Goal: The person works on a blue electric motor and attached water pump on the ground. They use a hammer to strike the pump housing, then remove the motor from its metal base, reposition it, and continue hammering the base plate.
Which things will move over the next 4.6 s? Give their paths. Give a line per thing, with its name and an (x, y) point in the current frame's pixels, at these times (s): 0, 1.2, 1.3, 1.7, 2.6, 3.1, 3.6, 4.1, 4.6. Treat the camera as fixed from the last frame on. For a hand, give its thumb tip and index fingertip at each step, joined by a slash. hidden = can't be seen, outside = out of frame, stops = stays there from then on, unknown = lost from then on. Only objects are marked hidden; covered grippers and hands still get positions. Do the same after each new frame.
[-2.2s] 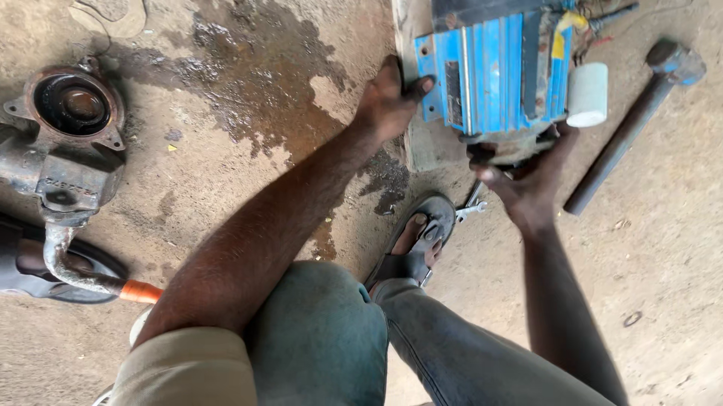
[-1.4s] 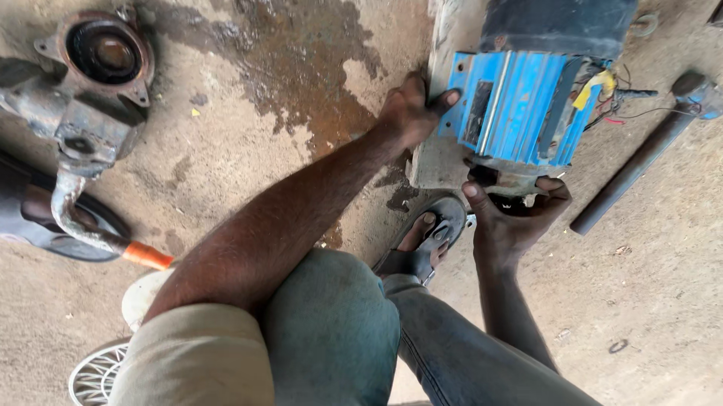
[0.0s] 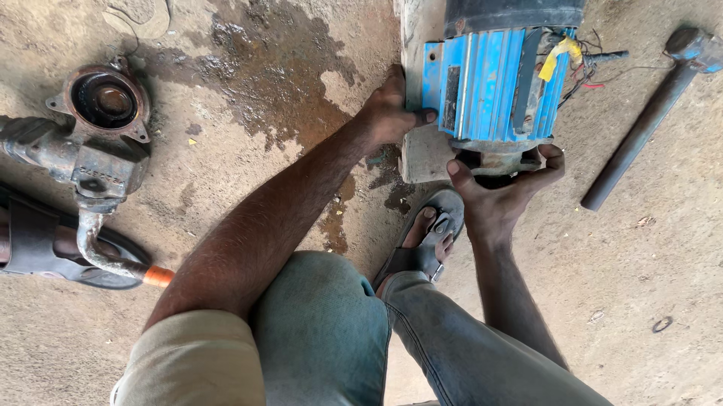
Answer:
blue electric motor on base plate: (497, 85) (495, 85) (494, 86) (493, 91) (462, 80) (391, 101) (342, 122) (395, 127) (452, 142)
black motor fan cover: (514, 14) hidden hidden hidden outside (346, 26) (271, 133) (343, 146) (412, 174)
flat dark metal bar: hidden hidden hidden hidden (530, 105) (530, 105) (524, 98) (517, 146) (531, 160)
left hand: (436, 122)/(428, 90) (421, 98)/(412, 72) (418, 97)/(414, 69) (418, 49)/(402, 37) outside (283, 30)/(275, 4) (258, 142)/(249, 114) (364, 101)/(328, 65) (443, 105)/(414, 26)
right hand: (455, 163)/(540, 147) (456, 163)/(536, 152) (443, 159)/(529, 148) (581, 178)/(560, 169) (446, 179)/(426, 172) (473, 158)/(459, 161) (518, 112)/(533, 102) (504, 153)/(486, 158) (514, 191)/(514, 175)

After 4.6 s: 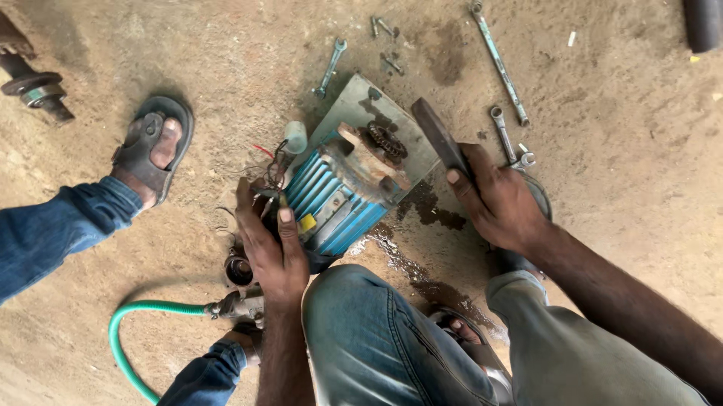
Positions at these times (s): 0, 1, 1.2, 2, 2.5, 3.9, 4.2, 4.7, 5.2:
blue electric motor on base plate: (337, 201) (329, 197) (331, 199) (330, 195) (328, 194) (319, 156) (322, 151) (311, 170) (308, 180)
black motor fan cover: (307, 255) (283, 240) (286, 243) (283, 240) (287, 241) (297, 219) (306, 215) (294, 231) (289, 239)
flat dark metal bar: (441, 139) (441, 156) (414, 146) (423, 136) (520, 90) (564, 9) stops
left hand: (281, 209)/(241, 179) (319, 260)/(257, 202) (320, 259)/(258, 201) (323, 264)/(249, 205) (335, 262)/(242, 211) (343, 234)/(242, 201) (348, 234)/(252, 205) (339, 240)/(246, 214) (326, 253)/(243, 219)
right hand: (451, 173)/(455, 150) (442, 180)/(451, 152) (440, 180)/(439, 152) (441, 175)/(444, 149) (515, 125)/(515, 124) (400, 104)/(411, 75) (406, 99)/(418, 73) (414, 115)/(423, 84) (498, 196)/(493, 180)

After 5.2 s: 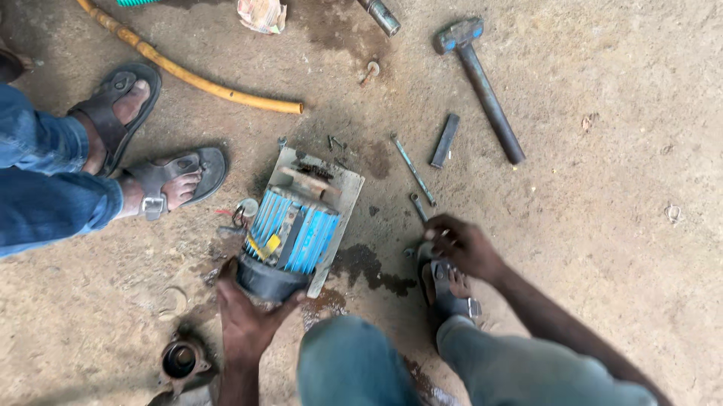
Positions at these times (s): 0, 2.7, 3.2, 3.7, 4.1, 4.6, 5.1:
blue electric motor on base plate: (291, 229) (298, 224) (298, 225) (310, 236) stops
black motor fan cover: (271, 281) (295, 276) (286, 262) (297, 264) stops
green-handled screwdriver: hidden hidden (375, 287) (365, 311) (367, 304) (369, 295) (371, 297)
left hand: (303, 294)/(232, 262) (313, 253)/(262, 213) (321, 284)/(257, 222) (325, 267)/(261, 226) (316, 269)/(260, 227) stops

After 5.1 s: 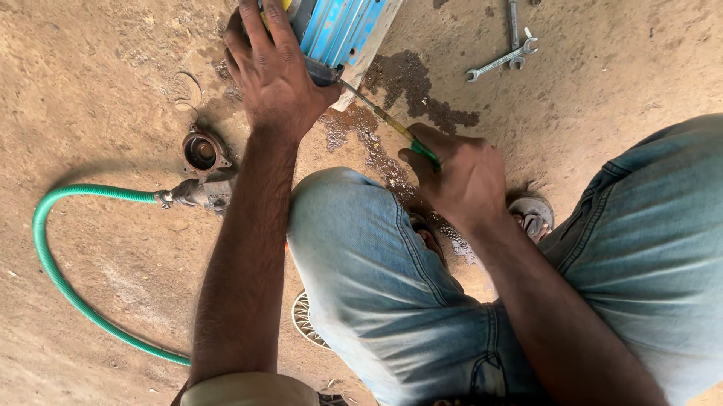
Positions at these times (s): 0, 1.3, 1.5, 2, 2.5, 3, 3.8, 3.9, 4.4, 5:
blue electric motor on base plate: (339, 27) (326, 7) (325, 1) outside outside outside outside outside outside outside
black motor fan cover: (314, 70) (279, 74) (276, 76) (277, 56) (250, 71) (245, 62) (247, 62) (247, 61) (267, 55) (260, 65)
green-handled screwdriver: (401, 130) (391, 140) (390, 140) (265, 55) outside outside outside outside outside outside
left hand: (338, 81)/outside (334, 92)/(214, 22) (333, 89)/(218, 27) (339, 80)/(237, 21) (304, 80)/(211, 15) (299, 82)/(208, 16) (297, 81)/(213, 17) (301, 84)/(211, 17) (317, 91)/(229, 26) (315, 104)/(219, 24)
right hand: (406, 147)/(415, 139) (405, 151)/(429, 141) (412, 140)/(435, 129) unknown

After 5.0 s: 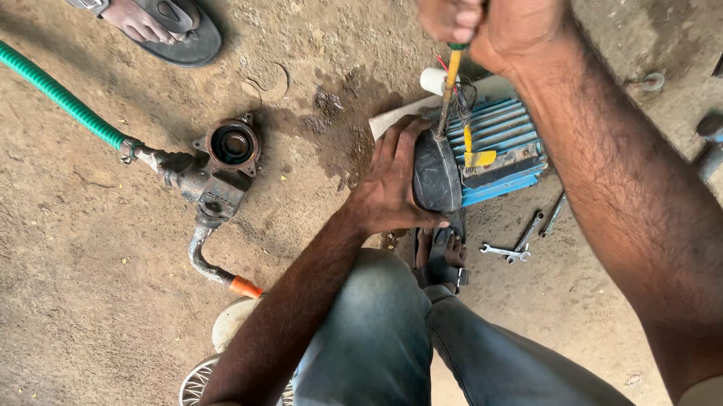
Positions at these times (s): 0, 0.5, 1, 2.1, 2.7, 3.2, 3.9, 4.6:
blue electric motor on base plate: (495, 150) (493, 147) (484, 145) (472, 145) (474, 148) (474, 148) (470, 148) (469, 176)
black motor fan cover: (435, 171) (413, 169) (396, 168) (349, 153) (282, 163) (293, 196) stops
green-handled screwdriver: (454, 65) (433, 67) (569, 173) (367, 227) (433, 225) (557, 268) (604, 292) (604, 292)
left hand: (444, 225)/(422, 114) (420, 229)/(396, 123) (415, 227)/(398, 120) (408, 216)/(442, 94) (339, 222)/(350, 134) (425, 200)/(392, 111) (460, 197)/(419, 122) (445, 207)/(440, 129)
right hand: outside/(471, 37) (439, 23)/(456, 39) (649, 180)/(690, 156) (385, 236)/(384, 224) (456, 262)/(455, 229) (558, 288)/(568, 282) (541, 119)/(545, 89) (567, 184)/(565, 162)

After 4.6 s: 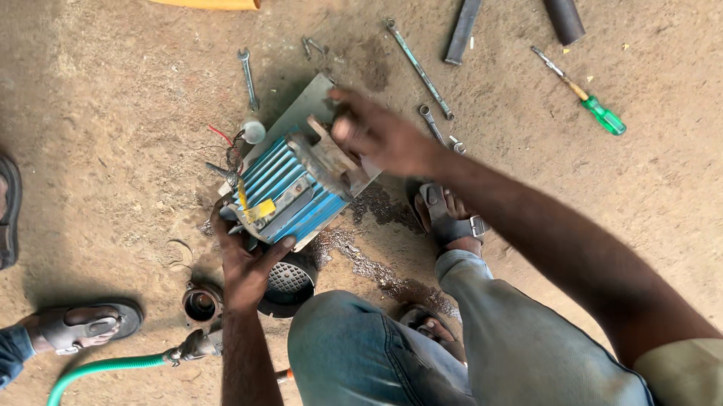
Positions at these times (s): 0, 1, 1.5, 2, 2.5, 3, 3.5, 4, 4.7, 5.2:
flat dark metal bar: (463, 27) (393, 128) (373, 156) (405, 167) (377, 162) (434, 180) (376, 159) (428, 175) (406, 170) (395, 158)
left hand: (290, 239)/(233, 196) (210, 204)/(228, 198) (203, 212)/(218, 214) (222, 227)/(233, 207) (217, 215)/(244, 211) (204, 205)/(230, 217) (205, 220)/(232, 219) (210, 214)/(238, 212) (208, 221)/(237, 213) (196, 217)/(231, 208)
right hand: (343, 119)/(346, 87) (403, 162)/(413, 130) (384, 181)/(386, 157) (402, 180)/(405, 165) (401, 184)/(396, 165) (412, 187)/(409, 163) (400, 182)/(398, 165) (409, 187)/(409, 176) (413, 189)/(411, 177) (403, 182)/(402, 164)

